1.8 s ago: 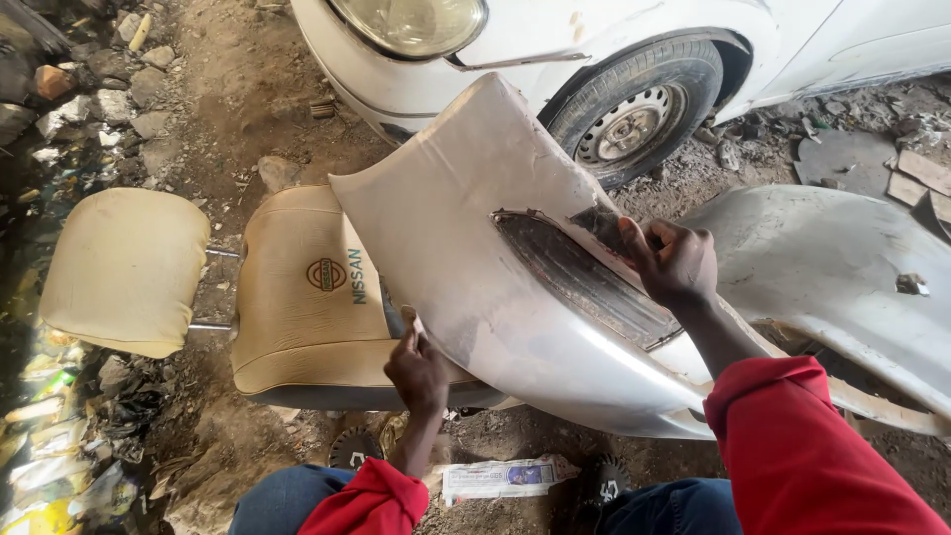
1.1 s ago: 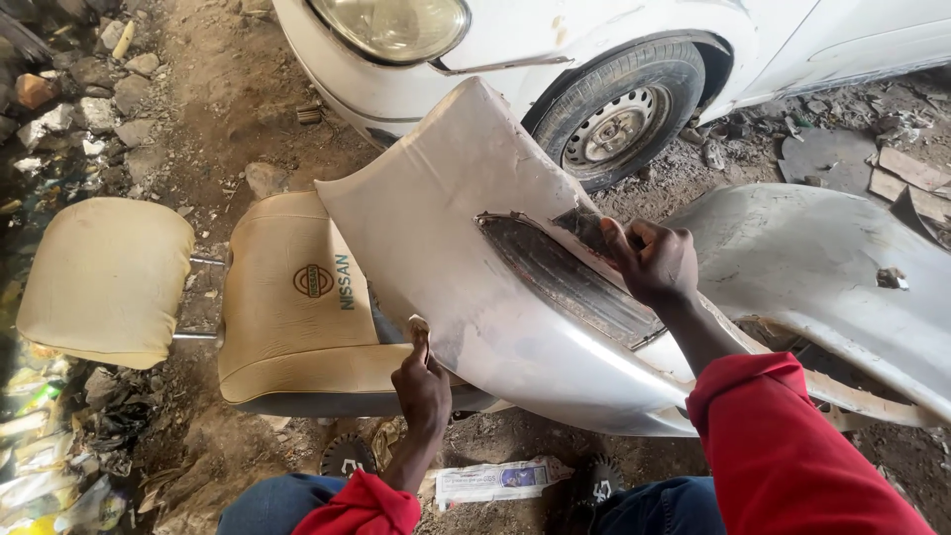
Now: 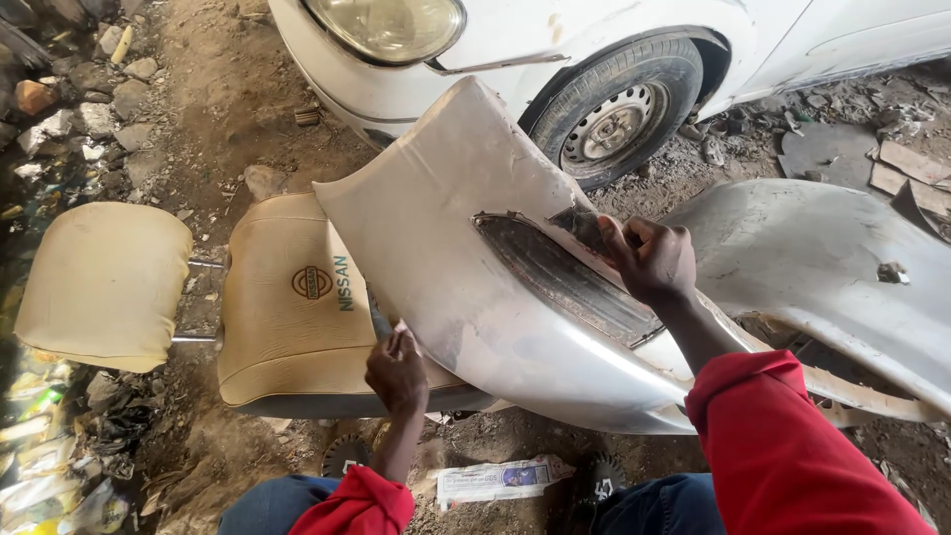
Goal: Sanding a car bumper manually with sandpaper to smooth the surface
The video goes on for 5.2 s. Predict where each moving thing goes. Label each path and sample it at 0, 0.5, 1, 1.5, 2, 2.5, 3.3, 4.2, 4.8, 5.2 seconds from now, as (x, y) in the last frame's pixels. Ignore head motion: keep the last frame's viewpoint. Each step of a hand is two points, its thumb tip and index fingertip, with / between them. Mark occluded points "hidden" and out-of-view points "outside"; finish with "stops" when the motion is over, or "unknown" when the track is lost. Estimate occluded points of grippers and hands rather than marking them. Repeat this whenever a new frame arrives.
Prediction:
left hand: (409, 336)/(404, 334) (422, 330)/(413, 321) (438, 365)/(427, 331) (426, 338)/(430, 342) (424, 343)/(425, 336) (420, 347)/(432, 348) (407, 339)/(419, 344) (404, 346)/(415, 345) (409, 334)/(418, 343) (405, 342)/(416, 344)

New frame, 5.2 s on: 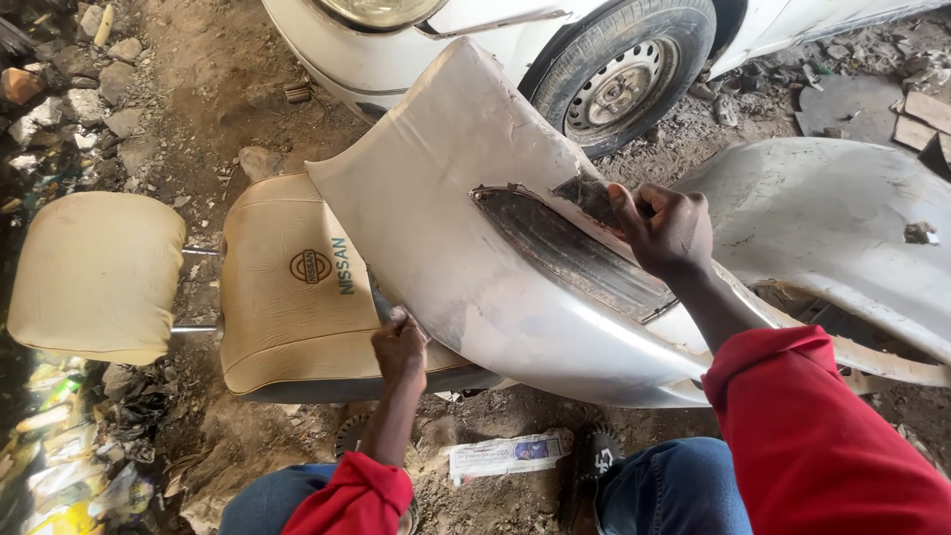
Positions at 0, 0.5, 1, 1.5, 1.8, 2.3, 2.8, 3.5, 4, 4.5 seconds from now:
small folded piece of sandpaper: (398, 315) (407, 321) (396, 315) (389, 312) (400, 319) (385, 313) (389, 304) stops
left hand: (412, 323)/(423, 325) (418, 330)/(429, 338) (408, 317)/(421, 324) (402, 314)/(406, 310) (413, 326)/(420, 322) (397, 316)/(405, 314) (399, 311)/(396, 304) (401, 306)/(402, 300) stops

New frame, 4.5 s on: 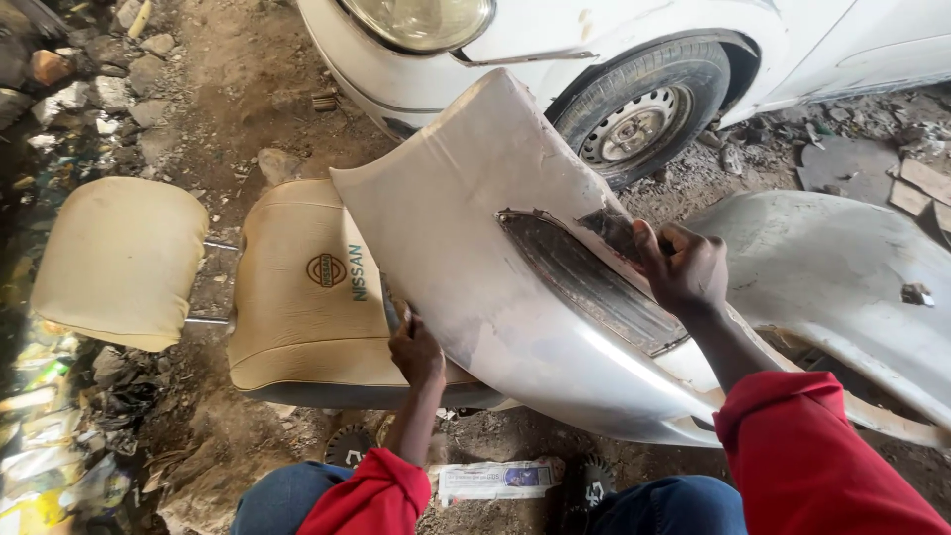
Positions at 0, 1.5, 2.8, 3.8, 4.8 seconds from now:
small folded piece of sandpaper: (404, 309) (417, 327) (408, 317) stops

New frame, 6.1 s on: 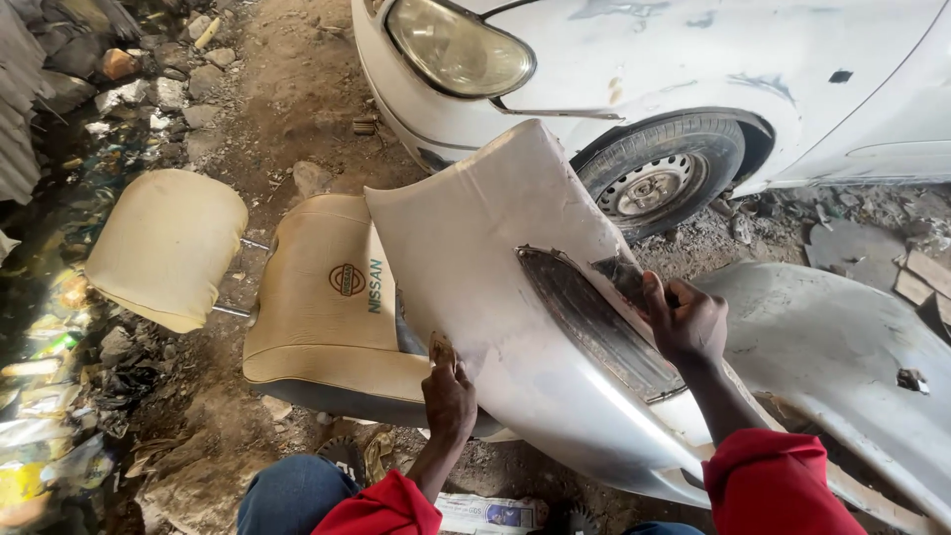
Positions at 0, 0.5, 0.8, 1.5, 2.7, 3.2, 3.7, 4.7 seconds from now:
left hand: (460, 364)/(455, 350) (447, 362)/(445, 349) (439, 363)/(435, 348) (451, 367)/(446, 342) (446, 363)/(445, 347) (445, 368)/(443, 350) (450, 369)/(447, 350) (454, 366)/(450, 349)

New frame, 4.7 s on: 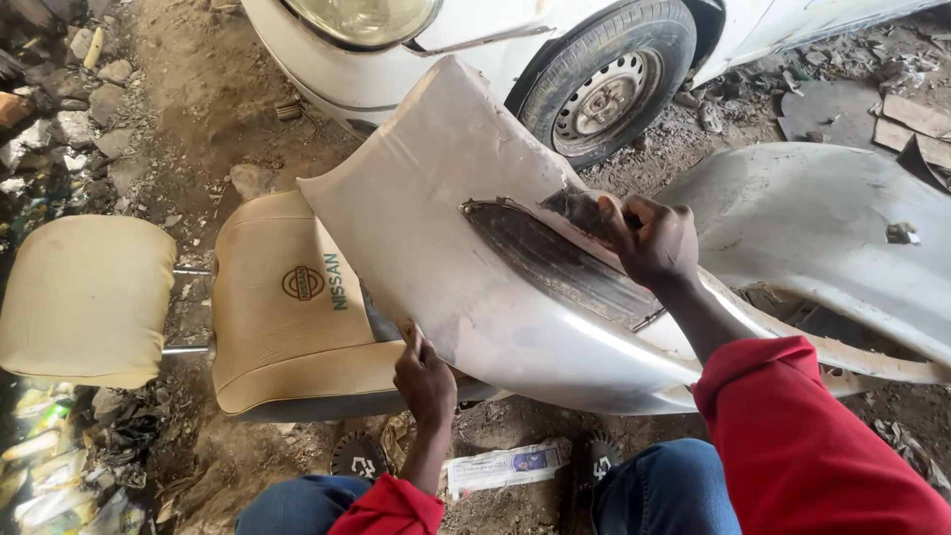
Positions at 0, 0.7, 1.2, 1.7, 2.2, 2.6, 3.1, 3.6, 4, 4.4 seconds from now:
small folded piece of sandpaper: (410, 330) (391, 311) (390, 306) (400, 313) (401, 313) (398, 316) (411, 314) (417, 313) (414, 310) (416, 322)
left hand: (428, 342)/(420, 325) (409, 327)/(401, 312) (405, 320)/(395, 299) (420, 332)/(411, 309) (420, 338)/(411, 317) (419, 334)/(413, 311) (430, 340)/(428, 318) (433, 339)/(430, 317) (426, 335)/(423, 316) (432, 343)/(428, 326)

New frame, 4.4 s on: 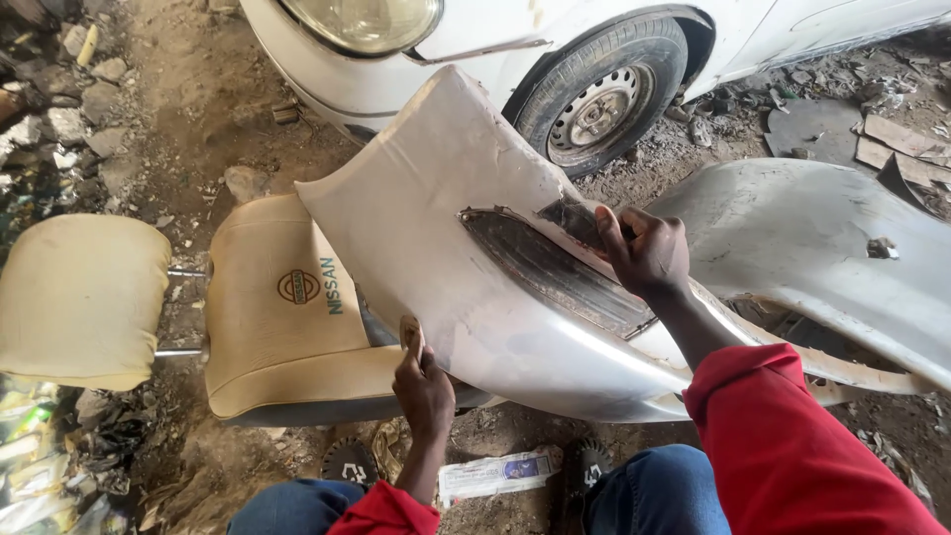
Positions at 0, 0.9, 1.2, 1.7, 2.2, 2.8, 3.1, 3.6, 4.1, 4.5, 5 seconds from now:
small folded piece of sandpaper: (410, 330) (408, 346) (385, 329) (389, 335) (392, 337) (367, 336) (389, 327) (392, 338) (387, 335) (382, 328) (412, 339)
left hand: (426, 352)/(422, 334) (419, 357)/(406, 341) (393, 341)/(408, 345) (395, 344)/(405, 348) (399, 345)/(407, 342) (363, 344)/(357, 334) (408, 342)/(396, 323) (416, 349)/(409, 338) (404, 345)/(423, 354) (398, 338)/(382, 322) (439, 353)/(420, 333)

